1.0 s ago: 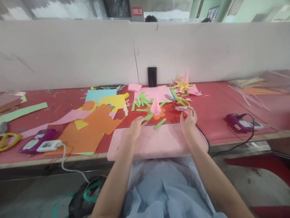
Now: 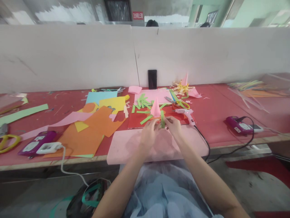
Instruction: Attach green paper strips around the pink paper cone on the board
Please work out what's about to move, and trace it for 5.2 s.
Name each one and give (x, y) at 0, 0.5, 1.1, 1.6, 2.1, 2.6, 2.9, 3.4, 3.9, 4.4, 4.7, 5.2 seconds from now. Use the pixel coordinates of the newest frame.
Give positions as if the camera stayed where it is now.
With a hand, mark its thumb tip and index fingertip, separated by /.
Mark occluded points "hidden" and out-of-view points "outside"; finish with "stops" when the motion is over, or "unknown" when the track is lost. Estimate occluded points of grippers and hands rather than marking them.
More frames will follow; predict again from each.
green paper strip: (163, 120) (161, 115) (155, 120) (157, 121) (157, 122) stops
left hand: (160, 125)/(160, 122) (161, 124)/(161, 127) (154, 121)/(155, 123) (156, 122)/(156, 124) (155, 123)/(156, 125) (154, 121)/(154, 119) (156, 121)/(155, 118) (156, 121)/(155, 117) (152, 123)/(154, 119) (154, 122)/(154, 119) (155, 123)/(154, 119) (154, 120)/(154, 118)
right hand: (163, 118)/(163, 120) (163, 115)/(163, 117) (162, 117)/(161, 118) (161, 120)/(160, 121) (161, 121)/(160, 121) (162, 121)/(160, 120) (162, 121)/(160, 120) (163, 121)/(159, 118) (160, 124)/(157, 120) (160, 123)/(157, 120) (160, 122)/(157, 117) (159, 123)/(156, 117)

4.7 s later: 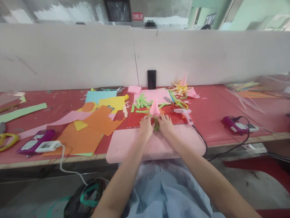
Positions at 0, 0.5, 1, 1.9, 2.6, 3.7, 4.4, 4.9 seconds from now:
green paper strip: (156, 124) (155, 124) (155, 123) (155, 122) (146, 120) (146, 118) hidden hidden
left hand: (154, 122)/(153, 118) (153, 120)/(153, 118) (152, 95)/(152, 95) (156, 95)/(156, 97) (155, 94)/(156, 96) (151, 100)/(152, 99) (144, 115)/(146, 116) (153, 119)/(154, 119)
right hand: (159, 122)/(156, 117) (158, 122)/(155, 117) (161, 121)/(156, 116) (163, 116)/(160, 113) (168, 115)/(164, 112) (167, 115)/(164, 113) (161, 119)/(161, 118) (163, 119)/(161, 119)

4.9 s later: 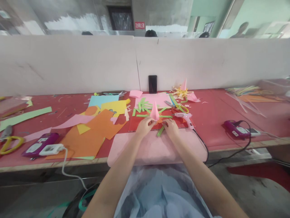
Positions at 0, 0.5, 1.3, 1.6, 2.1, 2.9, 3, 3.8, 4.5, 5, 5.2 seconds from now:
green paper strip: (161, 131) (161, 129) (159, 121) (160, 124) (162, 123) (159, 120) (158, 120) (158, 121) (157, 120) (158, 121) (162, 123)
left hand: (154, 123)/(155, 123) (159, 132)/(161, 131) (154, 121)/(154, 119) (157, 127)/(157, 126) (158, 128)/(158, 128) (153, 121)/(152, 121) (152, 120)/(151, 120) (152, 121)/(152, 120) (151, 120)/(150, 119) (156, 123)/(156, 123) (160, 128)/(161, 127)

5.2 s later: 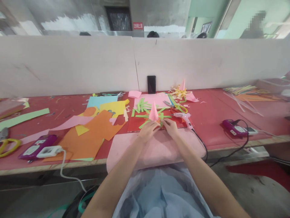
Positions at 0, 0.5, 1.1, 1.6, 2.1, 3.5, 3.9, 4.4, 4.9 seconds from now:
pink hot glue gun: (185, 117) (185, 117) (183, 116) (184, 117) (186, 114) (168, 118) (166, 118) (189, 111) (186, 116)
green paper strip: (161, 123) (161, 121) (145, 114) (143, 115) (145, 114) (152, 116) stops
left hand: (160, 128)/(160, 127) (159, 126)/(161, 126) (146, 120)/(147, 121) (143, 120)/(145, 122) (146, 120)/(147, 121) (150, 123)/(152, 124) stops
right hand: (161, 120)/(163, 125) (163, 120)/(162, 124) (184, 117)/(185, 115) (181, 121)/(188, 120) (184, 118)/(189, 117) (174, 122)/(173, 118) (173, 123)/(171, 119) (185, 116)/(190, 115) (184, 120)/(190, 118)

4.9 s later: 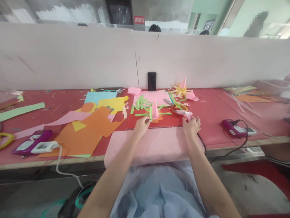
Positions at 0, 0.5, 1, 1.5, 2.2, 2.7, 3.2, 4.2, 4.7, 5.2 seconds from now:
green paper strip: (151, 113) (151, 113) (155, 116) (157, 119) (157, 124) stops
left hand: (149, 121)/(151, 121) (151, 120)/(152, 120) (155, 123)/(155, 125) (156, 125)/(155, 129) (152, 122)/(152, 122) (152, 120)/(154, 121) (153, 121)/(154, 122) (153, 120)/(153, 121) stops
right hand: (184, 118)/(189, 117) (166, 113)/(164, 114) (158, 116)/(157, 117) (158, 116)/(158, 117) (157, 120)/(157, 123) (157, 120)/(157, 122) (158, 127)/(158, 131) stops

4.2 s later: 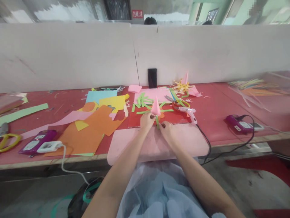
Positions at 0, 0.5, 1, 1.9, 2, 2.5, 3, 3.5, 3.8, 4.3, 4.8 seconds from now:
pink paper cone with orange base: (156, 107) (156, 107) (156, 107) (156, 107) (156, 107) (156, 107) (156, 107) (155, 108) (155, 105) (153, 101) (152, 107)
green paper strip: (158, 122) (158, 122) (158, 123) (158, 122) (158, 122) (157, 122) (157, 121) (157, 122) (154, 120) (147, 116) hidden
left hand: (154, 117)/(154, 118) (154, 117)/(155, 118) (155, 118)/(156, 117) (156, 118)/(157, 118) (155, 118)/(157, 118) (154, 116)/(154, 115) (153, 112)/(153, 114) (156, 97)/(155, 98) (155, 93)/(155, 94) (152, 90)/(152, 90) (153, 98)/(154, 98)
right hand: (160, 124)/(161, 128) (160, 124)/(160, 128) (160, 124)/(160, 129) (161, 125)/(161, 128) (161, 125)/(161, 128) (161, 124)/(161, 127) (160, 124)/(160, 128) (187, 115)/(186, 122) (188, 116)/(187, 122) (187, 115)/(184, 122) (187, 116)/(184, 122)

